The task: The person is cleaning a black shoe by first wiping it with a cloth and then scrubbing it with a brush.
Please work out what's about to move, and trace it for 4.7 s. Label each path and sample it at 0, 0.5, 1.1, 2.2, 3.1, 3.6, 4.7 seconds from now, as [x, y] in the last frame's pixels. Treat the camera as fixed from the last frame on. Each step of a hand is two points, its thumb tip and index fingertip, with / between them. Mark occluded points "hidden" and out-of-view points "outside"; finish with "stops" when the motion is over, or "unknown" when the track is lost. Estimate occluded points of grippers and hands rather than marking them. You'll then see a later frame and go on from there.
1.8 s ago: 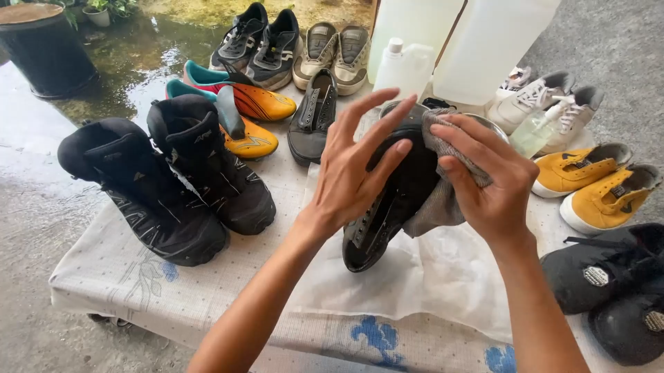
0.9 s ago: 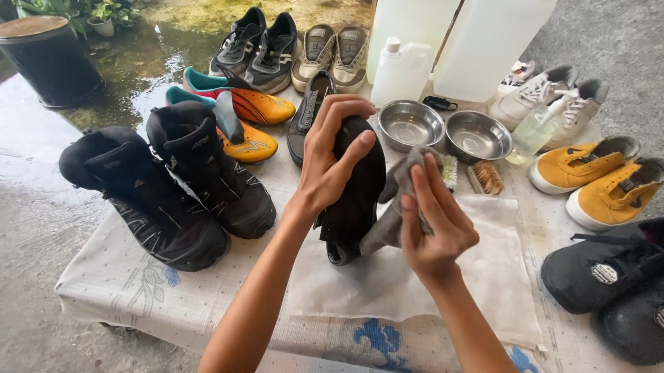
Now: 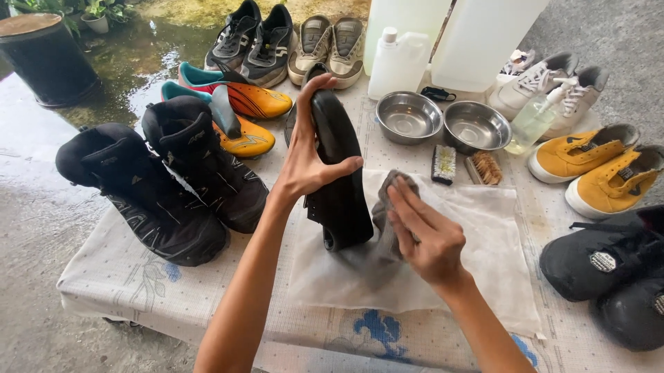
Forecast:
black low-top sneaker: [338, 174] [337, 174] [363, 133] [349, 151] [381, 144] [368, 154] [418, 185]
gray cloth: [392, 220] [391, 232] [427, 199] [444, 244] [453, 232] [474, 236] [463, 240]
left hand: [359, 159]/[322, 73] [365, 147]/[321, 68] [385, 76]/outside [329, 72]/[256, 17] [410, 158]/[315, 62] [359, 120]/[273, 74] [362, 160]/[364, 99]
right hand: [391, 213]/[387, 191] [364, 239]/[356, 221] [394, 212]/[386, 192] [439, 252]/[438, 233] [417, 243]/[415, 222] [472, 272]/[486, 236] [463, 262]/[465, 211]

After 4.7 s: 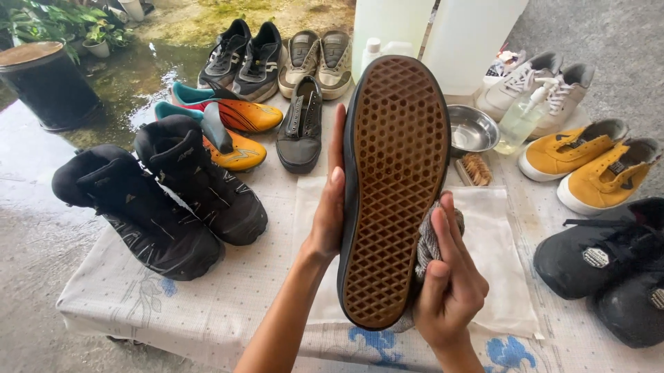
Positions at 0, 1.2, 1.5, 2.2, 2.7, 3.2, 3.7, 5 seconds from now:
black low-top sneaker: [394, 192] [361, 208] [367, 224] [364, 225] [364, 224] [357, 225] [384, 229] [391, 234]
gray cloth: [432, 243] [545, 278] [548, 278] [502, 255] stops
left hand: [336, 170]/[341, 111] [362, 195]/[421, 199] [375, 218]/[420, 212] [343, 212]/[337, 209] [341, 210]/[337, 209] [332, 203]/[332, 210] [392, 237]/[359, 249] [375, 218]/[381, 220]
right hand: [440, 265]/[441, 214] [497, 244]/[506, 224] [467, 256]/[473, 235] [370, 244]/[364, 215] [339, 242]/[370, 237] [368, 214]/[373, 212] [404, 175]/[399, 178] [428, 197]/[418, 213]

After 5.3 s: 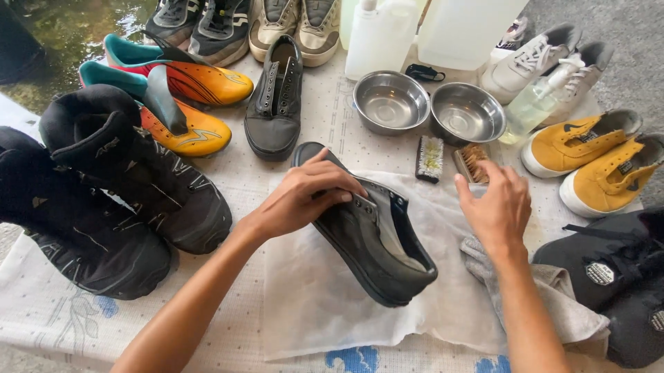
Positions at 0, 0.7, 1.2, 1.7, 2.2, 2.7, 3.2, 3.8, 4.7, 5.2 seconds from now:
black low-top sneaker: [363, 228] [346, 191] [368, 195] [360, 218] [369, 219] stops
wooden brush with brown bristles: [472, 163] [472, 163] [472, 163] [477, 162] [506, 128] [477, 104] [470, 113] [476, 96] stops
left hand: [353, 199]/[360, 194] [332, 170]/[338, 171] [360, 180]/[365, 178] [355, 224]/[355, 214] [325, 264]/[339, 181] [332, 222]/[338, 182] stops
right hand: [459, 180]/[478, 167] [335, 312]/[322, 265] [311, 291]/[312, 259] [461, 173]/[495, 159] [511, 130]/[517, 121] [475, 107]/[483, 90] [468, 116]/[475, 101] [481, 102]/[488, 82] stops

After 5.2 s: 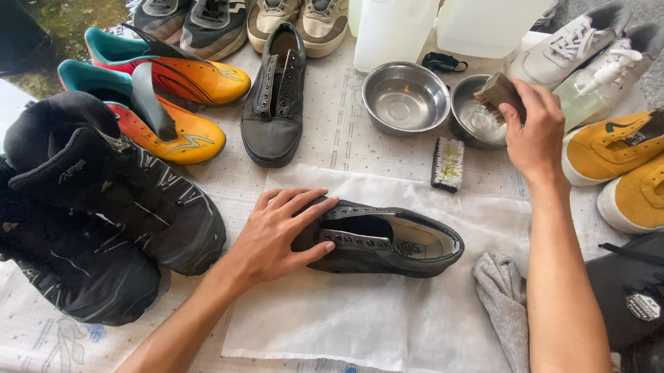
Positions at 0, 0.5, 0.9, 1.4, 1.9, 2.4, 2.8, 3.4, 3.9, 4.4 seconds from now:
wooden brush with brown bristles: [499, 95] [497, 97] [500, 99] [510, 92] [549, 67] [613, 28] [593, 40] [516, 82] [549, 44] [561, 54]
left hand: [332, 245]/[338, 200] [332, 245]/[338, 198] [332, 245]/[337, 199] [331, 245]/[336, 200] [332, 245]/[337, 199] [329, 237]/[338, 198] [325, 231]/[335, 198] stops
right hand: [506, 105]/[513, 80] [507, 108]/[509, 81] [511, 102]/[514, 78] [512, 96]/[521, 68] unknown

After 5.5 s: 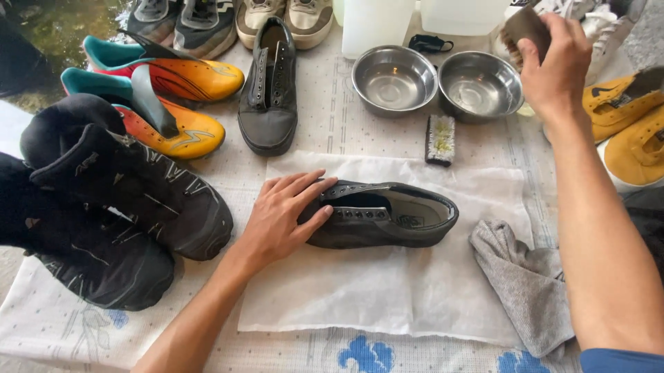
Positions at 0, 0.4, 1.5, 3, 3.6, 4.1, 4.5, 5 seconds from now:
black low-top sneaker: [373, 214] [373, 214] [380, 248] [375, 244] [375, 247] [374, 251] [376, 250] [374, 257]
wooden brush with brown bristles: [525, 35] [507, 37] [502, 50] [489, 56] [483, 41] [490, 46] [485, 57] [481, 57]
left hand: [329, 207]/[336, 176] [346, 224]/[338, 194] [387, 220]/[360, 231] [383, 213]/[412, 204] [383, 221]/[413, 211] [383, 222]/[412, 212] [384, 221]/[413, 212] [388, 234]/[422, 220]
right hand: [524, 39]/[536, 17] [510, 41]/[520, 17] [505, 55]/[515, 36] [494, 60]/[502, 32] [492, 51]/[476, 24] [503, 42]/[495, 7] [500, 46]/[489, 13] [493, 55]/[481, 24]

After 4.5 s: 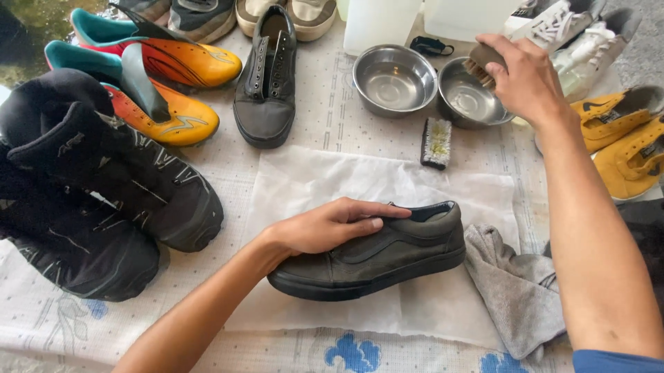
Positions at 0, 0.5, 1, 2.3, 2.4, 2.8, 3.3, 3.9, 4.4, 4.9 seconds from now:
wooden brush with brown bristles: [483, 64] [480, 64] [479, 54] [488, 41] [523, 10] outside [546, 3] [552, 7] [522, 40] [509, 34]
left hand: [380, 223]/[408, 214] [384, 236]/[417, 223] [389, 218]/[417, 205] [388, 207]/[420, 221] [387, 210]/[419, 223] [381, 208]/[417, 221] [383, 209]/[420, 227] [384, 210]/[419, 230] [383, 211]/[419, 230] [380, 215]/[419, 225]
right hand: [498, 54]/[490, 21] [491, 63]/[482, 31] [487, 61]/[480, 29] [494, 55]/[498, 21] [529, 24]/outside [527, 37]/outside outside [541, 18]/outside [514, 51]/[523, 22] [507, 53]/[513, 20]

